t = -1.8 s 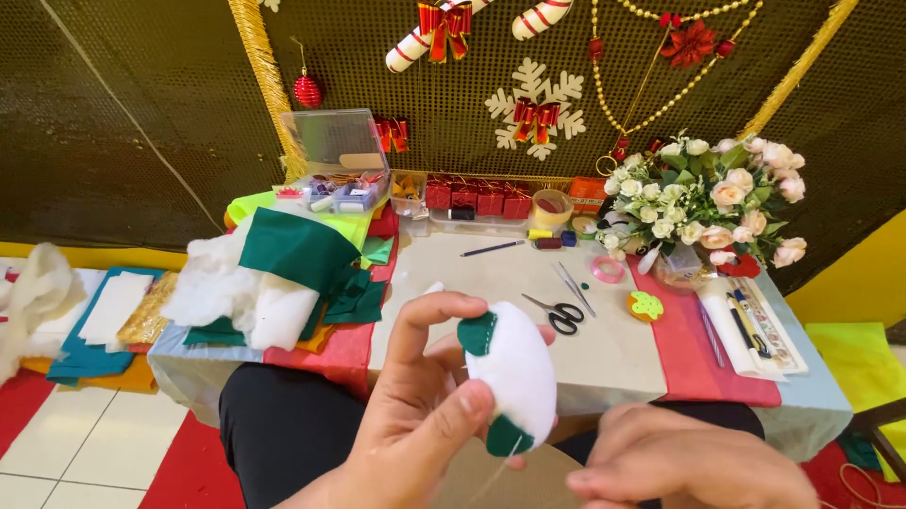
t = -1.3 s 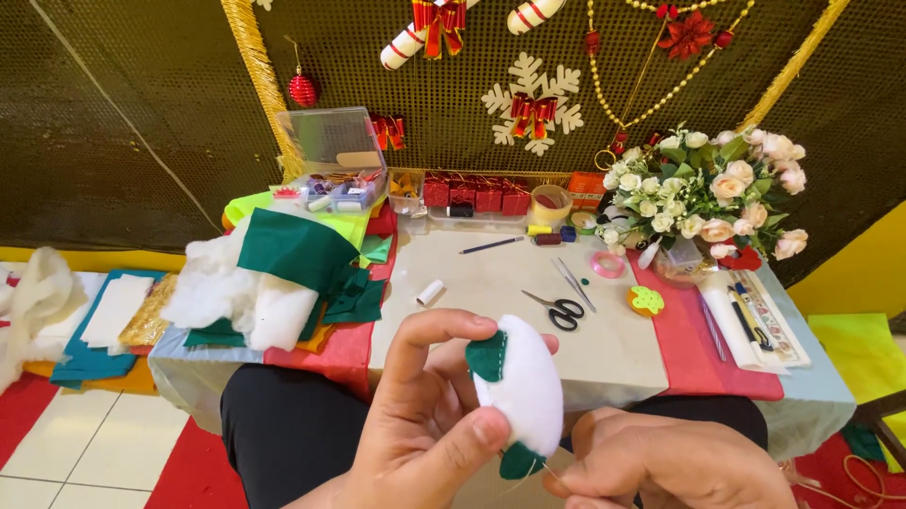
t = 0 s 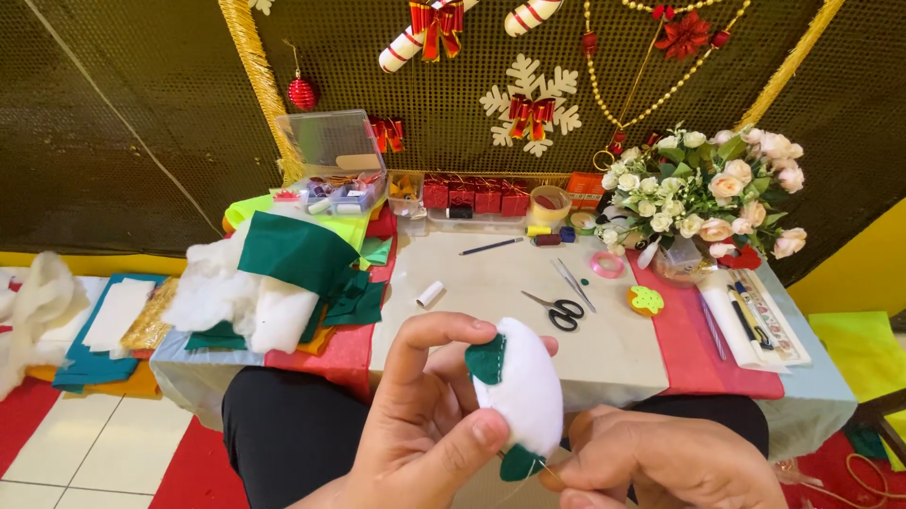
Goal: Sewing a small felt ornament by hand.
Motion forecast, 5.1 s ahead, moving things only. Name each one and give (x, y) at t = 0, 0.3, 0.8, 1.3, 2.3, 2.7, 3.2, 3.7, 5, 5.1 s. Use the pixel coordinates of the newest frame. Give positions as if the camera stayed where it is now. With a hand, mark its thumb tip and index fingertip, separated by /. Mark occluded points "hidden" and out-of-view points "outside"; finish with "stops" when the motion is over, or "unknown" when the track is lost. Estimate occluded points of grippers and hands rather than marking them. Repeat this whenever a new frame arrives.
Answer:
white and green felt ornament: (518, 392) (518, 392) (519, 394) (520, 394) (527, 403) (530, 405) (534, 406) (535, 409) (532, 393) (533, 383)
left hand: (498, 430)/(482, 335) (501, 432)/(480, 338) (498, 432)/(478, 339) (498, 433)/(481, 342) (512, 463)/(490, 358) (515, 467)/(491, 364) (512, 465)/(490, 367) (517, 466)/(489, 371) (520, 434)/(497, 359) (523, 417)/(501, 345)
right hand: outside (569, 502)/(566, 499) (572, 508)/outside (571, 507)/outside outside/(580, 499) (573, 508)/(576, 483) (563, 496)/(576, 472) (556, 489)/(579, 471) (663, 470)/(627, 460) (577, 476)/(630, 436)

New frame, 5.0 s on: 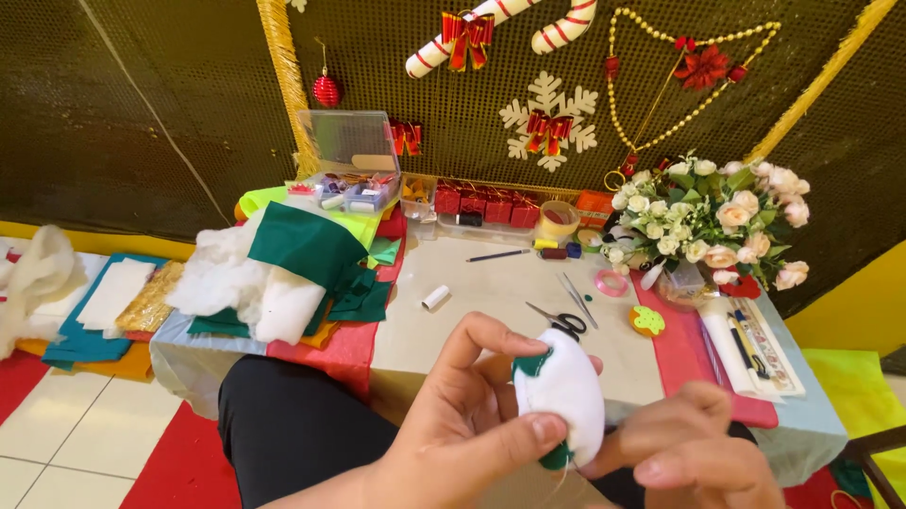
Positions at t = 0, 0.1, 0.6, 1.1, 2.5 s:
white and green felt ornament: (561, 396) (560, 386) (561, 352) (520, 314) (374, 257)
sewing needle with white thread: hidden (579, 464) (551, 424) (529, 390) hidden
left hand: (547, 435)/(527, 360) (549, 419)/(529, 347) (555, 377)/(538, 318) (523, 352)/(483, 290) (360, 274)/(329, 228)
right hand: (685, 481)/(647, 469) (590, 482)/(650, 446) (581, 397)/(627, 367) (568, 396)/(529, 389) (584, 403)/(531, 366)

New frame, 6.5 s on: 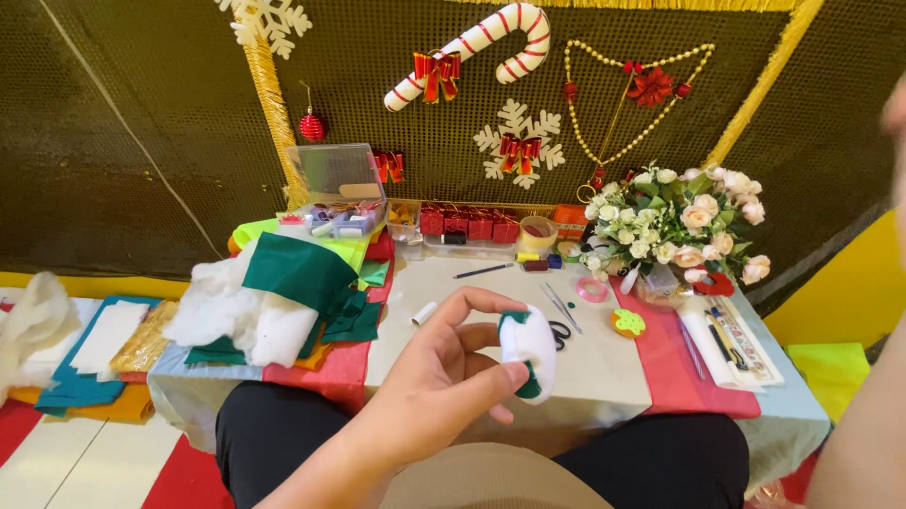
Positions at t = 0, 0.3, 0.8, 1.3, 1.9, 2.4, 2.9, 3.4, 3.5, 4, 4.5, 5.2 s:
white and green felt ornament: (528, 352) (527, 354) (531, 367) (529, 366) (527, 363) (533, 374) (537, 377) stops
left hand: (521, 382)/(520, 315) (519, 388)/(512, 312) (516, 412)/(504, 327) (516, 414)/(500, 328) (516, 415)/(498, 330) (519, 424)/(504, 342) (520, 424)/(508, 342) (525, 424)/(506, 348) (526, 425)/(507, 348) (527, 424)/(508, 348) stops
right hand: (885, 172)/(877, 193) (589, 453)/(597, 472) (574, 467)/(584, 497) (571, 459)/(560, 477) (569, 453)/(573, 455) (571, 446)/(585, 445) (570, 448)/(569, 453) (573, 449)/(580, 441) (573, 450)/(580, 441) (574, 448)/(579, 433) stops

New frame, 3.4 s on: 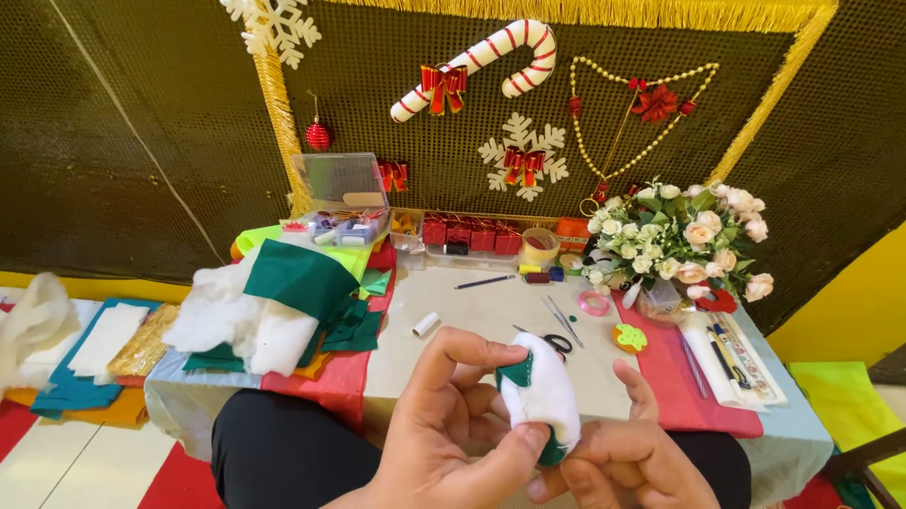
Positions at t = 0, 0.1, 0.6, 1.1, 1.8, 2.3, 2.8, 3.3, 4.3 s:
sewing needle with white thread: hidden hidden hidden hidden hidden hidden hidden (562, 426) (558, 408)
left hand: (527, 442)/(510, 364) (528, 443)/(511, 364) (529, 442)/(512, 365) (533, 442)/(516, 364) (535, 439)/(517, 365) (523, 428)/(514, 359) (535, 442)/(528, 372) (543, 444)/(537, 375) (550, 430)/(538, 377)
right hand: (575, 468)/(582, 460) (575, 468)/(582, 460) (576, 467)/(581, 452) (578, 465)/(587, 453) (581, 463)/(585, 450) (609, 461)/(599, 441) (555, 467)/(611, 424) (567, 458)/(613, 416) (566, 424)/(570, 418)

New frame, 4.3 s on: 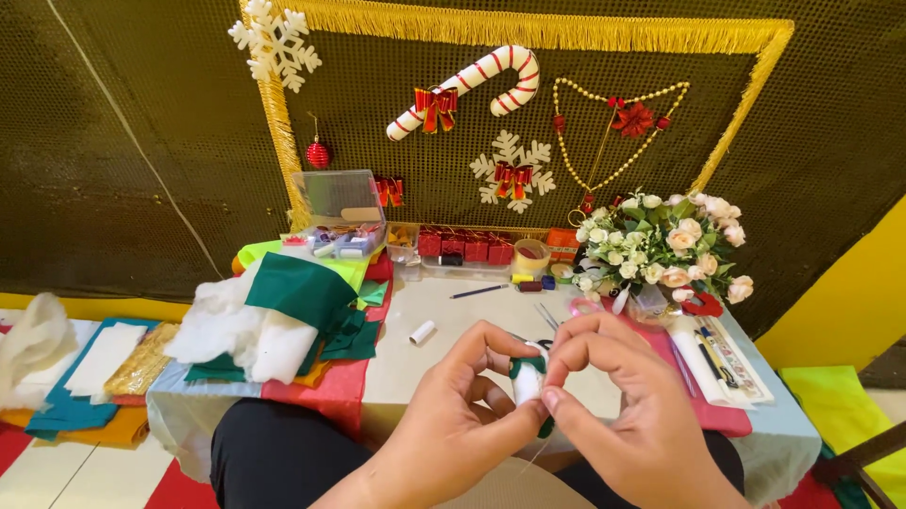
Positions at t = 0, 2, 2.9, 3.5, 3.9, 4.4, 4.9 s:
white and green felt ornament: (529, 383) (530, 398) (535, 406) (532, 401) (544, 420) (551, 423) (562, 428)
sewing needle with white thread: (544, 392) hidden (561, 464) hidden hidden hidden hidden
left hand: (538, 414)/(526, 366) (519, 447)/(513, 356) (526, 452)/(515, 364) (530, 452)/(505, 372) (529, 464)/(519, 378) (532, 464)/(523, 380) (541, 469)/(534, 390)
right hand: (552, 406)/(555, 400) outside/(594, 500) (602, 507)/(592, 492) (657, 468)/(593, 474) (610, 499)/(575, 494) outside/(556, 508) outside/(580, 503)

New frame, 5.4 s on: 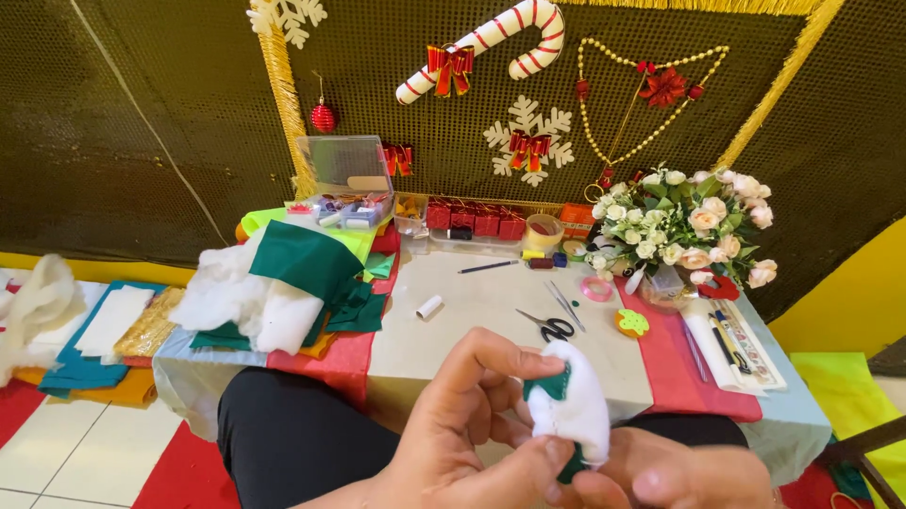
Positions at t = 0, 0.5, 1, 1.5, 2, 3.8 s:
white and green felt ornament: (569, 406) (566, 402) (574, 417) (567, 392) (565, 390) (550, 362)
sewing needle with white thread: hidden hidden hidden (600, 447) (594, 450) (568, 396)
left hand: (549, 456)/(549, 374) (548, 451)/(538, 369) (555, 462)/(555, 383) (554, 440)/(537, 364) (556, 437)/(535, 361) (557, 410)/(546, 345)
right hand: (636, 500)/(593, 460) outside/(592, 488) (586, 494)/(643, 431) (583, 474)/(625, 453) (585, 452)/(611, 454) (579, 406)/(583, 387)

